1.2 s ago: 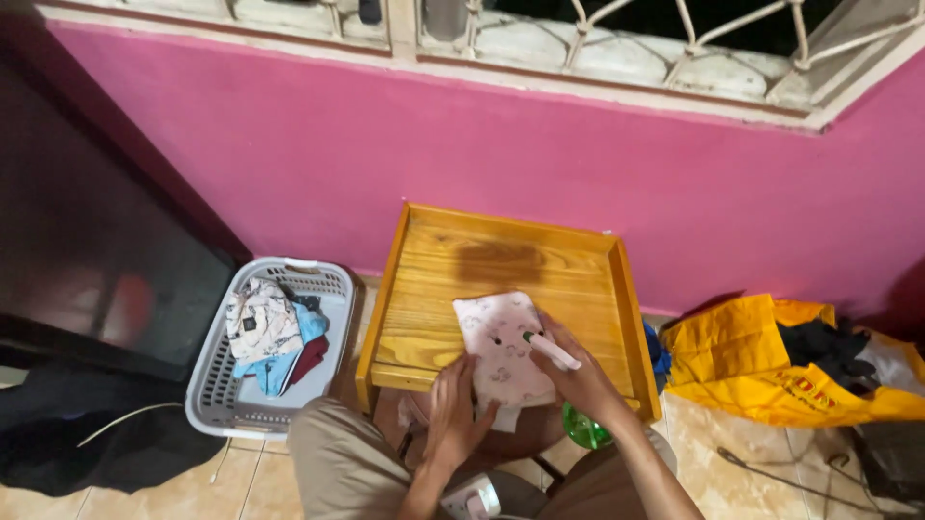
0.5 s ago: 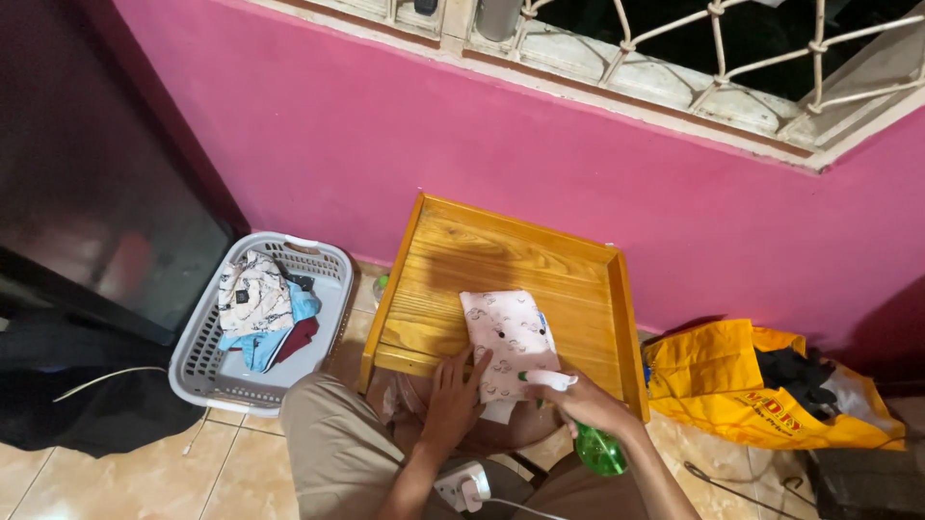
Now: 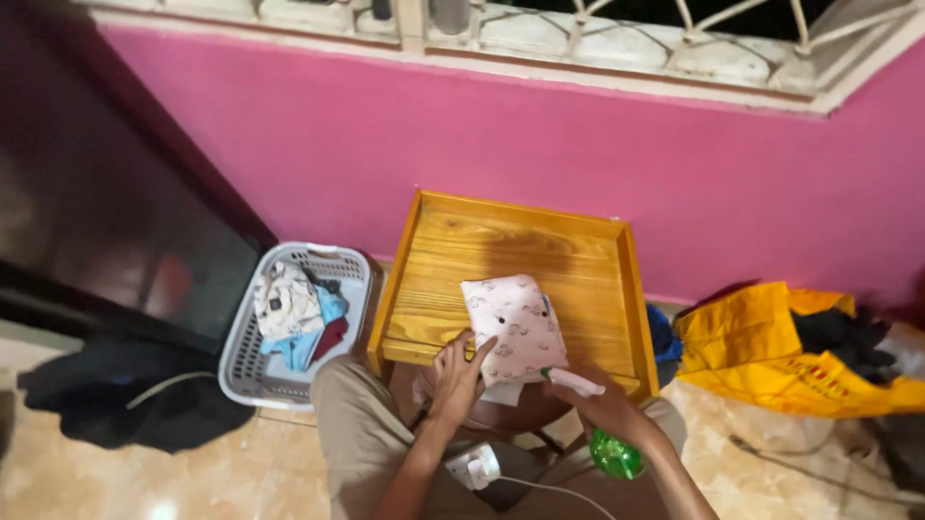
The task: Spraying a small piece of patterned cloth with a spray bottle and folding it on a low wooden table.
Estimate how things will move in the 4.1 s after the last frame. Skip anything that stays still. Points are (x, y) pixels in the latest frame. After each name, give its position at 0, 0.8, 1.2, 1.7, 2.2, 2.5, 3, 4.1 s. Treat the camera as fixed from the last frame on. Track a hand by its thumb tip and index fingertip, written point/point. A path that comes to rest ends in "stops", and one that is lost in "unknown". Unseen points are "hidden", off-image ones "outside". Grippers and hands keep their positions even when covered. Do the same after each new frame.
pale pink patterned folded shirt: (513, 328) (513, 325) (537, 327) (483, 334) (483, 345) stops
green spray bottle with white trigger head: (606, 436) (598, 429) (634, 447) (572, 428) (558, 420) (579, 378) (553, 413) (559, 453)
left hand: (475, 382)/(494, 339) (491, 385)/(505, 347) (490, 339)/(502, 320) (457, 366)/(454, 366) (460, 390)/(447, 375) (470, 394)/(460, 377) (437, 345)/(423, 341) (453, 365)/(420, 368)
right hand: (547, 383)/(540, 387) (558, 375)/(554, 369) (601, 389)/(594, 383) (538, 370)/(546, 339) (513, 359)/(511, 355) (541, 323)/(541, 334) (505, 360)/(510, 352) (508, 400)/(503, 397)

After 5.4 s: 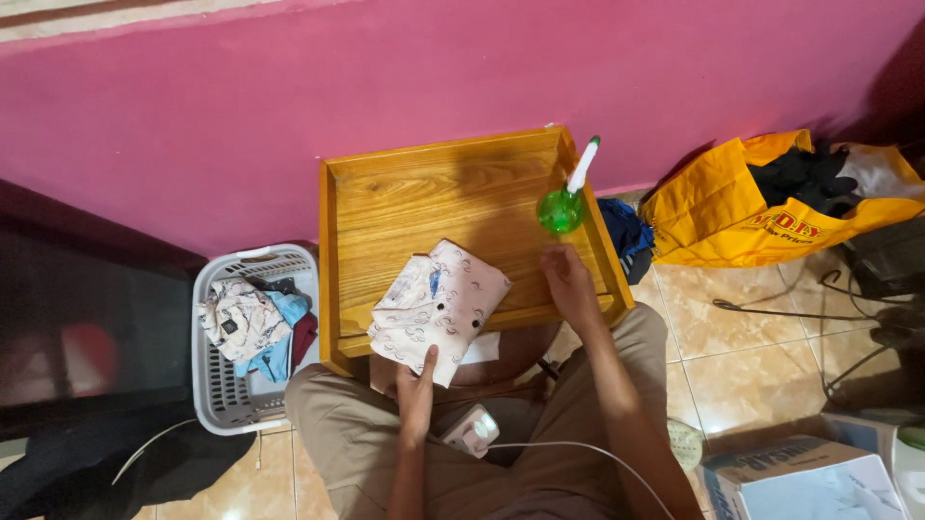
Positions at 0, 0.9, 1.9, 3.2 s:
pale pink patterned folded shirt: (438, 309) (474, 338) (475, 310) (479, 309)
left hand: (432, 346)/(416, 334) (428, 362)/(421, 335) (457, 324)/(440, 319) (459, 324)/(445, 305)
right hand: (544, 260)/(543, 255) (564, 295)/(518, 307) (501, 278)/(504, 270) (487, 299)/(492, 277)

